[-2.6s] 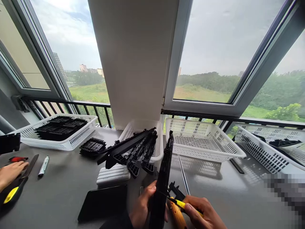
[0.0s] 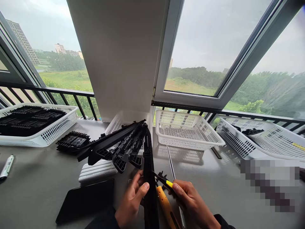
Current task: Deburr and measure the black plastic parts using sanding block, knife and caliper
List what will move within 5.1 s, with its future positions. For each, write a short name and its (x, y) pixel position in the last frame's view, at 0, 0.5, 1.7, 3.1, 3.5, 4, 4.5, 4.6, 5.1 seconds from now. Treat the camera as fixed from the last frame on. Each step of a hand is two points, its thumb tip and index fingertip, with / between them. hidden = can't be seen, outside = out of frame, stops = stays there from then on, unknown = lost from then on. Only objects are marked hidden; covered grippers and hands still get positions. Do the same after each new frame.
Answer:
long black plastic part: (149, 180) (150, 182) (147, 184) (149, 188) (150, 188) (150, 189) (150, 187) (148, 187) (154, 181)
yellow utility knife: (170, 184) (176, 182) (173, 188) (179, 183) (179, 182) (181, 177) (175, 184) (175, 182) (179, 179)
left hand: (148, 179)/(150, 171) (150, 186)/(147, 172) (152, 179)/(149, 175) (150, 194)/(148, 167) (150, 195)/(149, 168) (150, 195)/(149, 168) (152, 190)/(149, 167) (152, 189)/(149, 166) (152, 185)/(151, 174)
right hand: (171, 183)/(179, 200) (174, 180)/(178, 194) (173, 187)/(176, 202) (179, 180)/(184, 195) (178, 179)/(184, 196) (180, 176)/(188, 192) (174, 181)/(182, 196) (175, 180)/(183, 195) (180, 176)/(187, 192)

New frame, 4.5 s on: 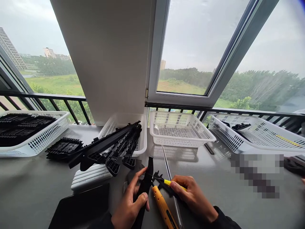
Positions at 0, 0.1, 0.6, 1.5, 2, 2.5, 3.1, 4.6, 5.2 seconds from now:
long black plastic part: (145, 190) (144, 189) (149, 183) (150, 181) (150, 182) (151, 181) (156, 174) (154, 170) (153, 163)
yellow utility knife: (170, 183) (170, 181) (173, 178) (173, 181) (174, 181) (174, 177) (173, 175) (177, 171) (173, 180)
left hand: (147, 192)/(145, 169) (147, 190)/(144, 168) (147, 187)/(147, 176) (148, 193)/(147, 175) (151, 194)/(149, 176) (150, 196)/(150, 174) (150, 195)/(151, 179) (150, 198)/(151, 179) (150, 192)/(151, 174)
right hand: (169, 181)/(177, 195) (169, 180)/(178, 194) (174, 175)/(182, 191) (174, 177)/(182, 192) (174, 178)/(180, 194) (174, 175)/(179, 189) (175, 172)/(184, 187) (177, 170)/(186, 185) (172, 178)/(183, 192)

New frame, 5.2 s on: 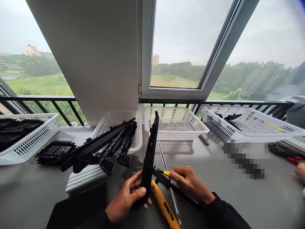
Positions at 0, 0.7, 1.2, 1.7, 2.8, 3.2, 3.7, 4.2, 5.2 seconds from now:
long black plastic part: (149, 159) (148, 157) (143, 156) (144, 157) (144, 157) (146, 161) (143, 164) hidden (136, 169)
yellow utility knife: (169, 174) (163, 181) (156, 185) (158, 180) (158, 173) (161, 168) (172, 157) (183, 152) (178, 167)
left hand: (147, 188)/(148, 169) (140, 178)/(144, 165) (130, 168)/(141, 164) (130, 168)/(141, 164) (135, 171)/(141, 167) (140, 182)/(142, 168) (142, 181)/(140, 172) unknown
right hand: (168, 172)/(179, 183) (163, 179)/(174, 189) (161, 180)/(172, 192) (160, 185)/(169, 197) (165, 177)/(174, 191) (165, 174)/(173, 187) (171, 165)/(178, 179) (174, 161)/(173, 166) (143, 187)/(140, 182)

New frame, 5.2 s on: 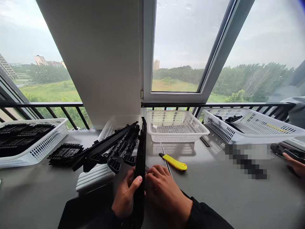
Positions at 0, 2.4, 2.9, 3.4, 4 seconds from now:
long black plastic part: (141, 169) hidden hidden hidden (150, 186)
gray and white sanding block: hidden (166, 160) (167, 171) (158, 171) (156, 171)
right hand: (147, 187)/(145, 182) (171, 152)/(173, 163) (162, 159)/(162, 163) (160, 161)/(160, 169) (156, 168)/(159, 178)

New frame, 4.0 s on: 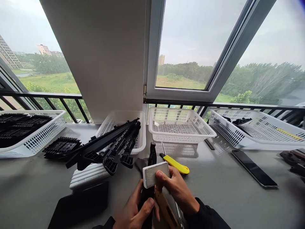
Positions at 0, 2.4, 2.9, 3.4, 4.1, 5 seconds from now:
long black plastic part: (149, 190) hidden hidden hidden (154, 173) (144, 176)
gray and white sanding block: (156, 174) (169, 156) (152, 173) (159, 161) (164, 154) (160, 162)
right hand: (156, 171)/(158, 181) (172, 159)/(173, 180) (158, 169)/(164, 188) (166, 157)/(170, 177) (169, 154)/(171, 171) (162, 170)/(158, 167)

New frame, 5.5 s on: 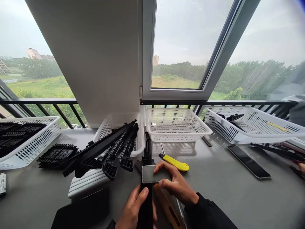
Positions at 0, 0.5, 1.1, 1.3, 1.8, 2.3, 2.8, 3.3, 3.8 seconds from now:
long black plastic part: (147, 184) (151, 187) (151, 184) (150, 184) (148, 193) (149, 189) (149, 190) (149, 188) (150, 187)
gray and white sanding block: (156, 174) (157, 176) (158, 172) (154, 171) (151, 178) (159, 170) (158, 173) (165, 166) (167, 167)
left hand: (146, 185)/(151, 184) (151, 197)/(152, 193) (155, 197)/(158, 194) (157, 198)/(161, 198) (146, 189)/(150, 185) (148, 188)/(154, 184) (150, 190)/(155, 187) unknown
right hand: (159, 187)/(155, 178) (164, 187)/(155, 178) (160, 184)/(154, 174) (159, 179)/(153, 169) (156, 187)/(149, 177) (161, 182)/(156, 164) (160, 169)/(166, 182) (168, 161)/(172, 172) (173, 162)/(162, 166)

